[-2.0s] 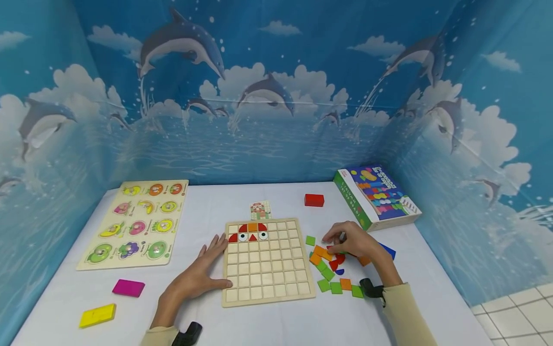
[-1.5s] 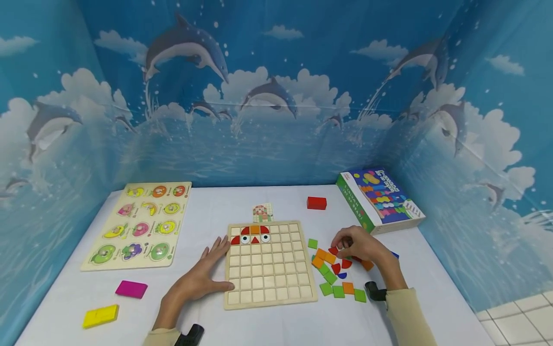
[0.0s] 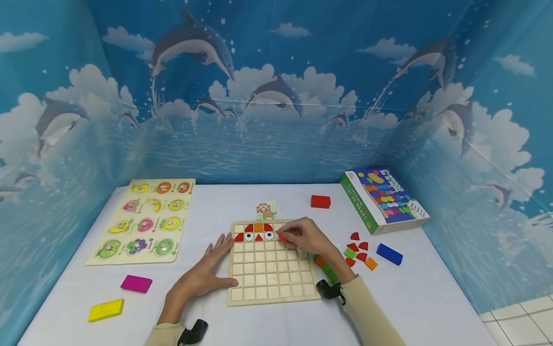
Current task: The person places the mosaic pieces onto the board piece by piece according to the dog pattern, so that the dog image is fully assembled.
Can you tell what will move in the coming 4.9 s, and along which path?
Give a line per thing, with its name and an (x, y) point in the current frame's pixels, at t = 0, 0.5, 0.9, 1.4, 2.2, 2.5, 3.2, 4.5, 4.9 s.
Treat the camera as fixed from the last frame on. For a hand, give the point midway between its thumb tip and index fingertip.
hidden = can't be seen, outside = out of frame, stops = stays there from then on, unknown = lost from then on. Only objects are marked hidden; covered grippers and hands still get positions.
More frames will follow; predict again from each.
right hand: (288, 234) (289, 235) (291, 230) (290, 231) (290, 234) (290, 232) (290, 235) (333, 234) (345, 237)

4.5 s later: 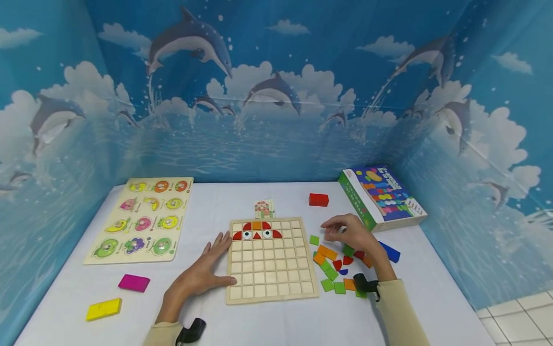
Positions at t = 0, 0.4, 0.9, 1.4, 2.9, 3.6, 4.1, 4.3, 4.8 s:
green square tile: (314, 240) (314, 240) (314, 240) (313, 239) (238, 247) stops
right hand: (331, 232) (343, 236) (324, 239) (322, 235) (248, 244) (246, 246) (257, 246) (280, 245) (348, 229)

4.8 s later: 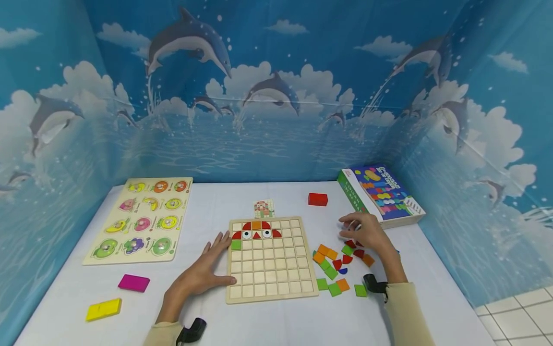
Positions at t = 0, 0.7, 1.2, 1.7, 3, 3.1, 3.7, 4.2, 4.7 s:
red quarter-circle tile: (348, 232) (345, 230) (335, 228) (312, 232) (247, 245) stops
right hand: (347, 228) (356, 235) (344, 230) (316, 237) (255, 240) (255, 241) (257, 242) (280, 242) (341, 241)

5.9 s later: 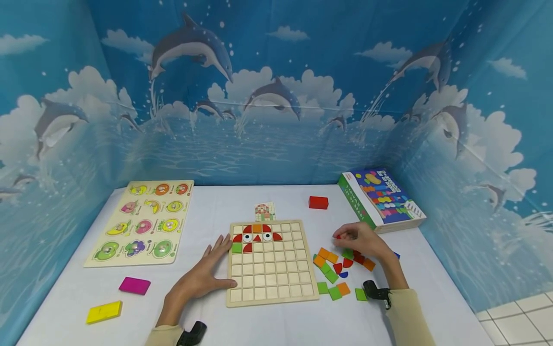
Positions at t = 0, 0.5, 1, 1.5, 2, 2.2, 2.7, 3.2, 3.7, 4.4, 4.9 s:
red quarter-circle tile: (338, 236) (305, 241) (279, 247) (269, 248) stops
right hand: (342, 240) (310, 241) (286, 245) (275, 244) (278, 248) (276, 247) (275, 247) (274, 248) (272, 245) (265, 238) (265, 237)

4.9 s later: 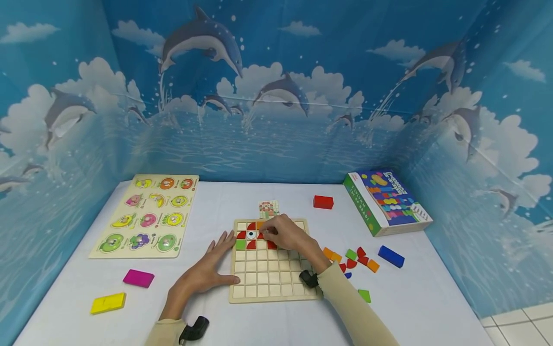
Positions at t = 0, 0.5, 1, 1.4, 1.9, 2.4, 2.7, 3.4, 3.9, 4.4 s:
green square tile: (352, 255) (352, 255) (352, 255) (352, 255) (352, 255) (348, 252) (345, 245) (295, 243) (283, 244) (282, 246)
right hand: (269, 235) (254, 231) (261, 225) (311, 226) (351, 245) (354, 250) (349, 241) (304, 238) (291, 239) (285, 238)

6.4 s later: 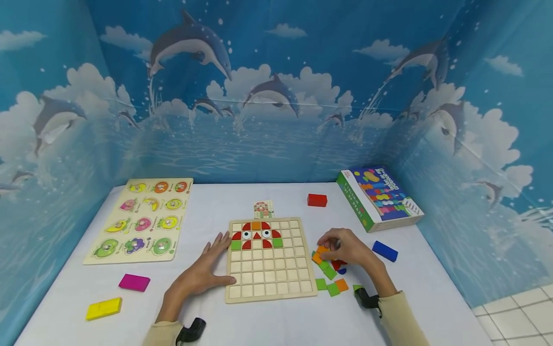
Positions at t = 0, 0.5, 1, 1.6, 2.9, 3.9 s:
red quarter-circle tile: hidden hidden (344, 259) (331, 247) (240, 255) (235, 255)
right hand: (327, 250) (327, 252) (349, 256) (335, 247) (251, 255) (246, 255)

